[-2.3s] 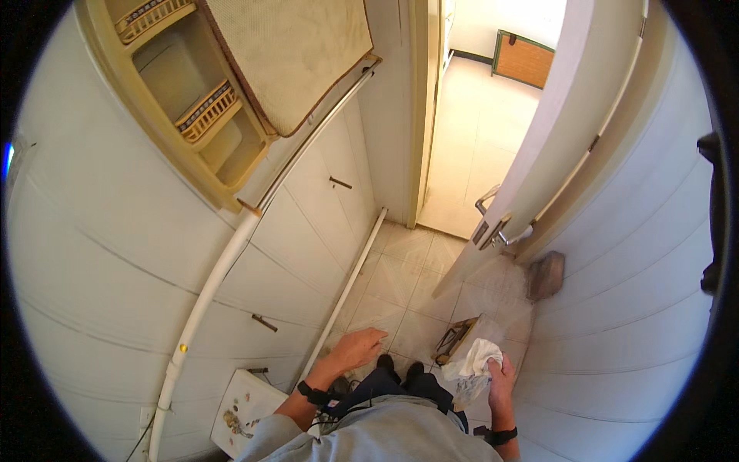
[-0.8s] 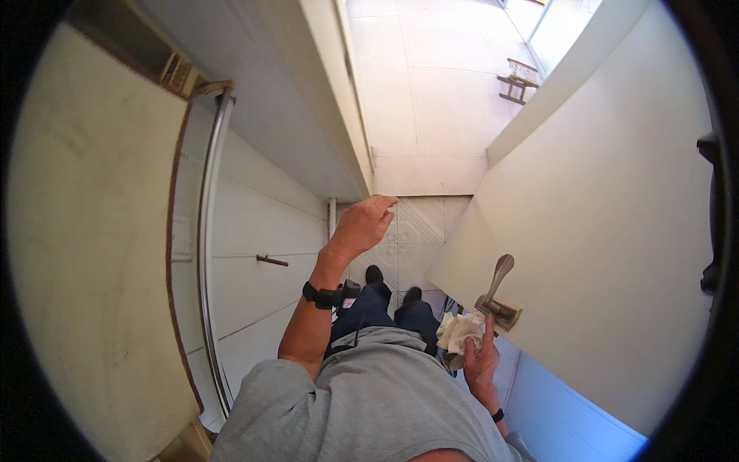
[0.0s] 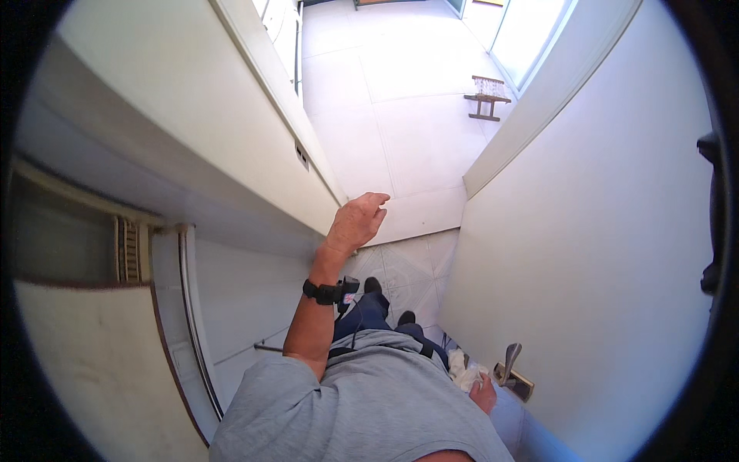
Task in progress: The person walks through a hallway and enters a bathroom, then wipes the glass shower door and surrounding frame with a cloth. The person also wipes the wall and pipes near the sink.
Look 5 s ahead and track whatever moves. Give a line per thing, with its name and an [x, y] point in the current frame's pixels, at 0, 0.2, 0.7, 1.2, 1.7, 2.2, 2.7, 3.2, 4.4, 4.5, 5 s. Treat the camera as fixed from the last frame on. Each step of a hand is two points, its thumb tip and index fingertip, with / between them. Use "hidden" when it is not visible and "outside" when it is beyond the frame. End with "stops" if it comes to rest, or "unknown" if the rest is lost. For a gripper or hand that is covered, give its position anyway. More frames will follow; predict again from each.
crumpled white cloth: [463, 373] hidden hidden hidden hidden hidden [463, 86] hidden [419, 3] [420, 1] outside
cream door with metal handle: [560, 254] outside stops
left hand: [382, 212]/[384, 200] [372, 178]/[374, 167] [380, 115]/[380, 108] [353, 74]/[353, 69] [361, 35]/[362, 33] [341, 26]/[341, 25] [318, 24]/[317, 25] [332, 3]/[332, 4] outside stops
right hand: [474, 383]/[480, 374] [455, 393]/[458, 388] [463, 331]/[465, 330] [486, 195]/[488, 194] [481, 176]/[483, 178] [482, 150]/[484, 153] [470, 79]/[471, 83] [463, 84]/[465, 88] outside/[427, 1] outside outside

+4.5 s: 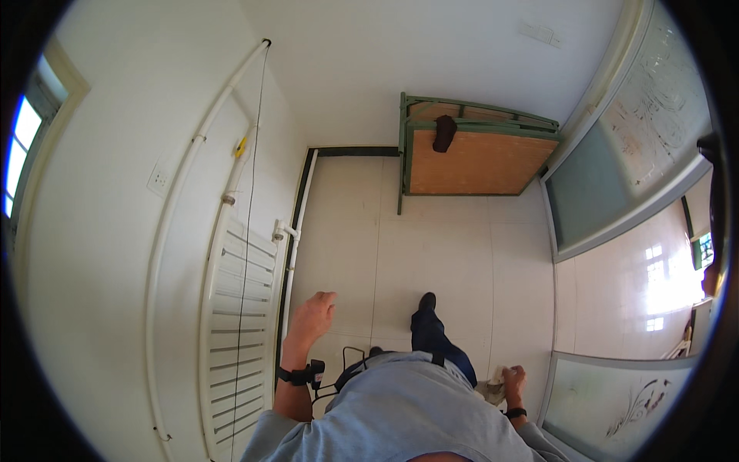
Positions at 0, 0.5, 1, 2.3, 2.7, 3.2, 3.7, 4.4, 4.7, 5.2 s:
crumpled white cloth: [492, 388] [498, 258] [472, 184] [417, 128] [349, 181] [291, 333] [266, 418] outside outside outside
dark brown cloth: [443, 134] [443, 134] [443, 134] hidden [317, 203] [293, 357] outside outside outside hidden
left hand: [332, 307]/[332, 295] [329, 255]/[329, 245] [324, 219]/[323, 209] [349, 269]/[340, 273] [326, 278]/[314, 284] [303, 356]/[286, 362] outside outside unknown
right hand: [504, 371]/[512, 369] [499, 232]/[501, 233] [470, 162]/[474, 162] [407, 114]/[409, 121] [324, 179]/[325, 176] [276, 350]/[271, 344] [248, 422]/[249, 421] outside outside outside

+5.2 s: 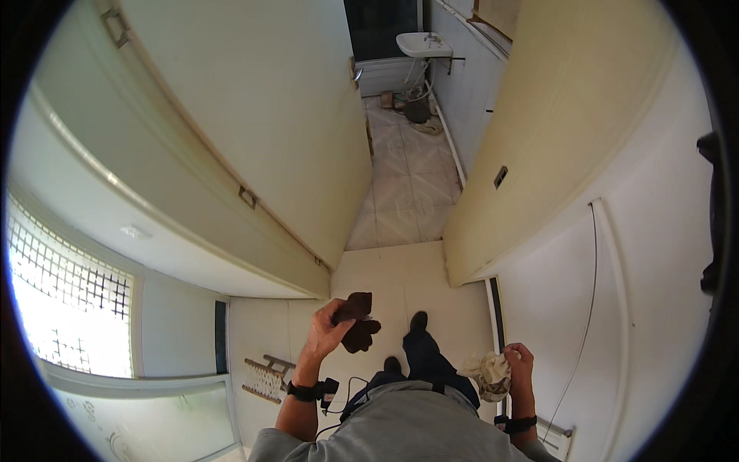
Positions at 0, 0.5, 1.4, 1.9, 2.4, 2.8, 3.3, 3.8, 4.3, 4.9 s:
crumpled white cloth: [487, 374] [470, 255] [460, 155] [481, 168] [469, 123] [451, 88] [432, 67] [427, 68] [425, 82] [369, 117]
dark brown cloth: [358, 320] [338, 235] [384, 100] [414, 72] [418, 53] [385, 48] [355, 49] [354, 44] [349, 43] [328, 57]
left hand: [351, 320]/[350, 308] [332, 232]/[332, 224] [382, 101]/[383, 96] [413, 70]/[413, 69] [418, 52]/[419, 52] [384, 46]/[383, 47] [351, 45]/[351, 49] [351, 42]/[351, 45] [346, 39]/[346, 42] [334, 53]/[329, 55]
right hand: [505, 349]/[505, 350] [482, 231]/[482, 233] [475, 141]/[475, 144] [498, 160]/[498, 164] [483, 116]/[483, 119] [460, 81]/[460, 83] [436, 61]/[436, 63] [430, 63]/[431, 64] [427, 78]/[429, 81] [377, 115]/[379, 120]

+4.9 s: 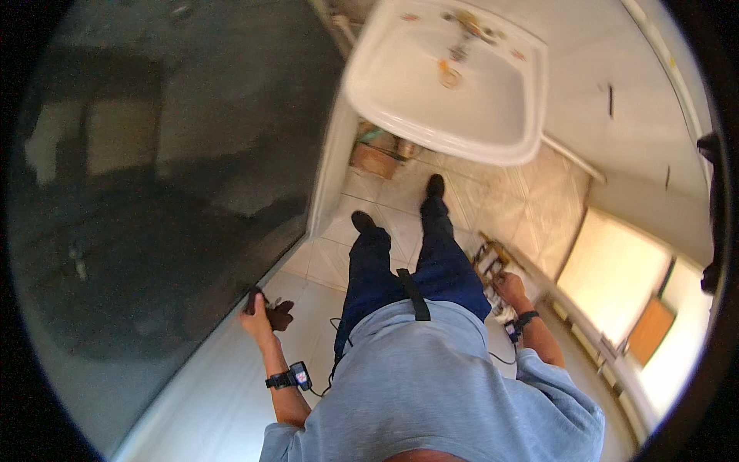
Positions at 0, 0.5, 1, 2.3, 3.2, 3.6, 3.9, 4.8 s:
crumpled white cloth: [497, 300] [484, 301] [502, 296] [446, 319] hidden hidden hidden [475, 230]
dark brown cloth: [271, 311] [265, 312] [262, 314] [270, 303] [296, 296] [305, 294] [303, 292] [359, 256]
yellow-legged stool with white seat: [488, 264] [488, 264] [506, 273] [448, 284] [398, 266] [396, 269] [411, 247] [411, 247]
left hand: [260, 294]/[252, 297] [245, 296]/[246, 295] [244, 298]/[244, 300] [250, 277]/[246, 283] [276, 272]/[266, 272] [284, 276]/[276, 278] [282, 279]/[267, 285] [348, 252]/[343, 243]
right hand: [493, 283]/[498, 281] [488, 287]/[489, 283] [484, 294]/[484, 292] [442, 317]/[443, 311] [432, 289]/[427, 291] [442, 292]/[440, 294] [458, 266]/[456, 264] [478, 219]/[479, 212]

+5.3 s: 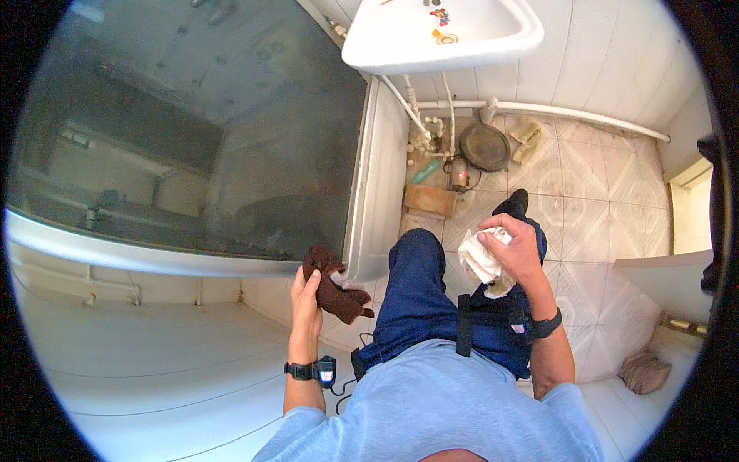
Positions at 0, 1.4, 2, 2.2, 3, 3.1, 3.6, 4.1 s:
crumpled white cloth: [484, 260] [459, 194] [461, 182] stops
dark brown cloth: [336, 288] [360, 174] [365, 145] [365, 148] [367, 157] [364, 168] [360, 199] [362, 206]
left hand: [316, 270]/[317, 258] [358, 183]/[356, 171] [355, 160]/[359, 150] [356, 162]/[358, 155] [359, 173]/[365, 160] [358, 184]/[363, 173] [354, 214]/[361, 204] [358, 220]/[361, 213]
right hand: [481, 238]/[484, 228] [462, 169]/[461, 172] [458, 161]/[459, 164] stops

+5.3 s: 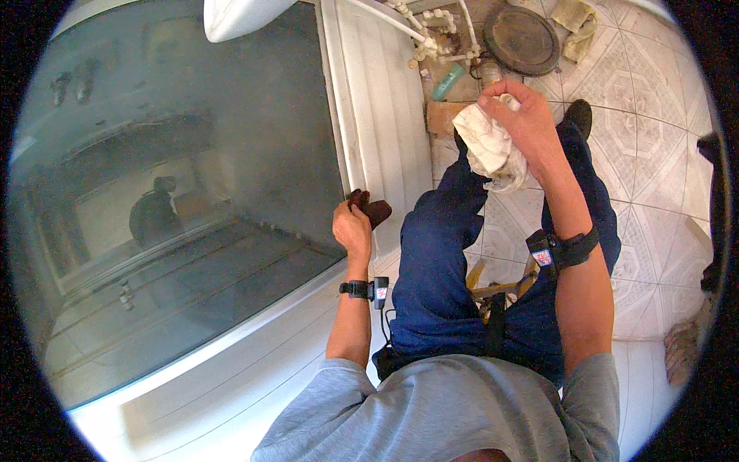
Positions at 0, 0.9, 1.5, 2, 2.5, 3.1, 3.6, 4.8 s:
dark brown cloth: [368, 208] [373, 223] [364, 168] [349, 94] [367, 199] [359, 132] [345, 59] [345, 95]
left hand: [354, 206]/[349, 204] [361, 224]/[359, 226] [348, 163]/[344, 168] [333, 90]/[326, 94] [356, 196]/[348, 187] [340, 129]/[335, 132] [324, 54]/[317, 58] [327, 94]/[325, 93]

